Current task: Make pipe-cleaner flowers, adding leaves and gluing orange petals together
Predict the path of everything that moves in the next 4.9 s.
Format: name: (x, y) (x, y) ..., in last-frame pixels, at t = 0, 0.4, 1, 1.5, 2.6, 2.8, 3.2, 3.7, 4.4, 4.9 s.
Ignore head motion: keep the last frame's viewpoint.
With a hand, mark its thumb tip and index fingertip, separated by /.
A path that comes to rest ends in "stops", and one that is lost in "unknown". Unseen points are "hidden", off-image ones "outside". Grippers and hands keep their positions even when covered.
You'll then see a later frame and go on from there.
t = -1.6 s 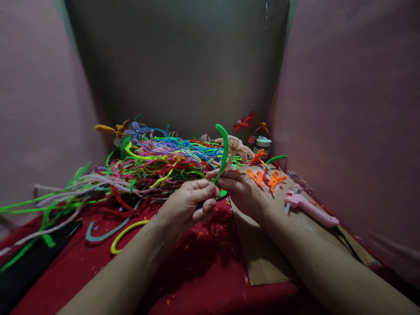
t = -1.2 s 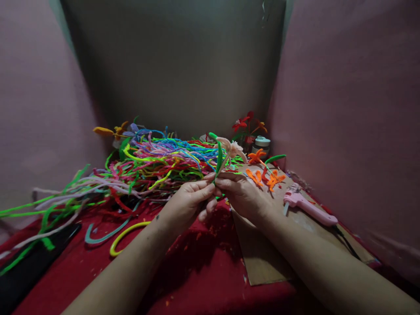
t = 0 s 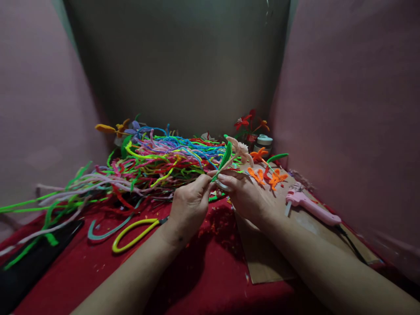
left hand: (214, 185)/(219, 181) (220, 182)/(219, 190) (218, 183)/(219, 194) (210, 189)/(210, 191) (216, 184)/(219, 195) (219, 182)/(222, 196) (216, 192)/(213, 186) (219, 183)/(220, 191) (218, 185)/(219, 196) (217, 189)/(214, 185)
right hand: (218, 179)/(209, 172) (219, 180)/(208, 179) (219, 180)/(208, 177) (215, 179)/(208, 187) (218, 181)/(209, 176) (218, 180)/(211, 178) (217, 179)/(209, 175) (216, 174)/(208, 174) (218, 180)/(208, 176) (218, 177)/(211, 178)

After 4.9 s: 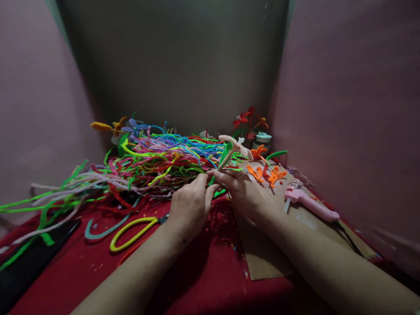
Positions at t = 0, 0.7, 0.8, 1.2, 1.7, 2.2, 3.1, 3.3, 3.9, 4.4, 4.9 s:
pale pink pipe-cleaner flower with green leaf: (227, 156) (226, 156) (226, 155) (227, 157) (228, 156) (227, 157) (227, 158) (227, 158) (212, 168) (210, 171) (212, 168)
left hand: (216, 186)/(212, 182) (217, 179)/(217, 191) (218, 180)/(217, 190) (216, 181)/(219, 189) (219, 186)/(217, 190) (211, 187)/(212, 189) (210, 186)/(214, 190) (210, 187)/(214, 188) (220, 179)/(219, 174) (216, 186)/(220, 179) (207, 185)/(208, 177)
right hand: (216, 175)/(209, 175) (214, 176)/(203, 173) (216, 176)/(204, 170) (218, 177)/(205, 172) (215, 178)/(203, 177) (214, 179)/(205, 177) (213, 177)/(210, 187) (213, 177)/(209, 183) (208, 190)/(206, 200) (208, 190)/(202, 191) (211, 187)/(199, 190)

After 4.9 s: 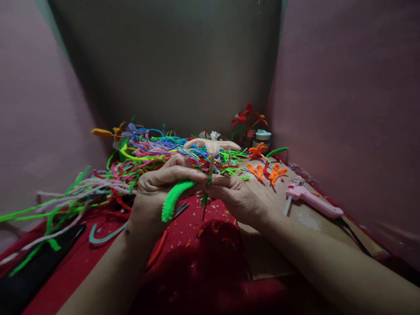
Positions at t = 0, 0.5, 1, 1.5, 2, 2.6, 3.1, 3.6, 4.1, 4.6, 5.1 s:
pale pink pipe-cleaner flower with green leaf: (208, 169) (204, 170) (216, 158) (226, 156) (223, 155) (223, 154) (224, 154) (224, 157) (225, 154) (227, 156) (228, 158)
left hand: (204, 187)/(204, 179) (201, 185)/(198, 175) (196, 171)/(195, 162) (213, 186)/(212, 179) (212, 181)/(216, 180) (215, 179)/(214, 188) (217, 183)/(220, 189) (210, 185)/(209, 184) (214, 180)/(212, 192) (214, 183)/(216, 189) (215, 187)/(211, 183)
right hand: (207, 189)/(197, 192) (203, 192)/(198, 194) (209, 179)/(204, 184) (217, 170)/(209, 172) (211, 173)/(202, 172) (215, 176)/(204, 172) (214, 176)/(204, 174) (215, 175)/(207, 176) (215, 175)/(202, 171) (216, 175)/(208, 178) (219, 172)/(213, 176)

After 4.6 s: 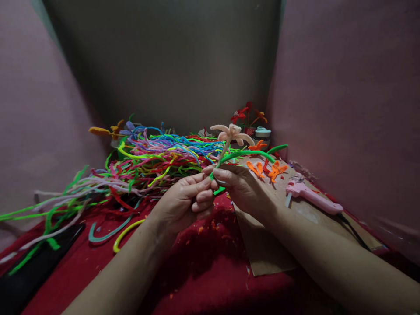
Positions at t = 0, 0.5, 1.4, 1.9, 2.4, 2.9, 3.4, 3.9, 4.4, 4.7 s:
right hand: (215, 172)/(207, 175) (219, 169)/(213, 173) (216, 172)/(212, 178) (212, 173)/(214, 187) (213, 174)/(212, 183) (214, 177)/(206, 174) (216, 171)/(210, 173) (212, 173)/(207, 179) (212, 172)/(206, 182) (214, 170)/(212, 183)

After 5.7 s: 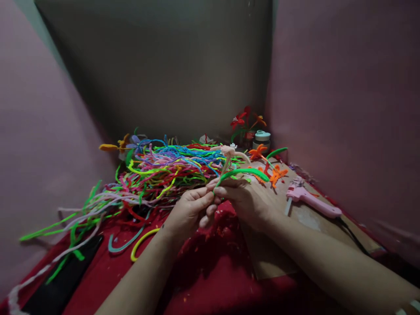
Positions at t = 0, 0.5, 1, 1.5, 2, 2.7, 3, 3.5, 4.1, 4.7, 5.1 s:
pale pink pipe-cleaner flower with green leaf: (228, 170) (226, 172) (225, 168) (221, 165) (218, 166) (220, 168) (222, 168) (220, 169) (221, 166) stops
right hand: (214, 188)/(209, 191) (207, 189)/(209, 197) (206, 192)/(205, 193) (212, 189)/(210, 188) (215, 192)/(209, 188) (213, 190)/(210, 191) (215, 190)/(207, 196) (207, 193)/(207, 197) (216, 191)/(209, 187) (217, 189)/(214, 186) (213, 188)/(210, 189)

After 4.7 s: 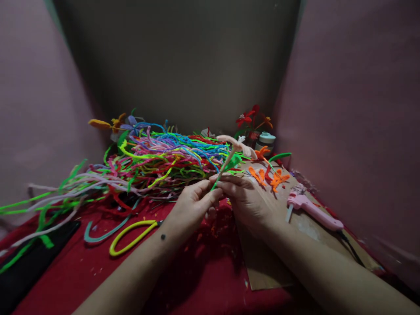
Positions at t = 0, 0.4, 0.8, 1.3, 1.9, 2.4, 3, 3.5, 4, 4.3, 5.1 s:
left hand: (223, 190)/(224, 196) (211, 195)/(209, 200) (215, 192)/(214, 202) (218, 188)/(214, 204) (218, 188)/(219, 203) (212, 193)/(213, 200) (215, 189)/(216, 202) (216, 184)/(217, 199) (217, 187)/(219, 201) (222, 191)/(220, 191) (215, 187)/(216, 199)
right hand: (220, 186)/(217, 181) (215, 183)/(212, 184) (217, 182)/(214, 185) (219, 184)/(211, 186) (219, 184)/(208, 181) (218, 185)/(209, 187) (219, 185)/(208, 188) (217, 184)/(207, 179) (217, 186)/(208, 183) (218, 183)/(216, 184) (216, 184)/(209, 190)

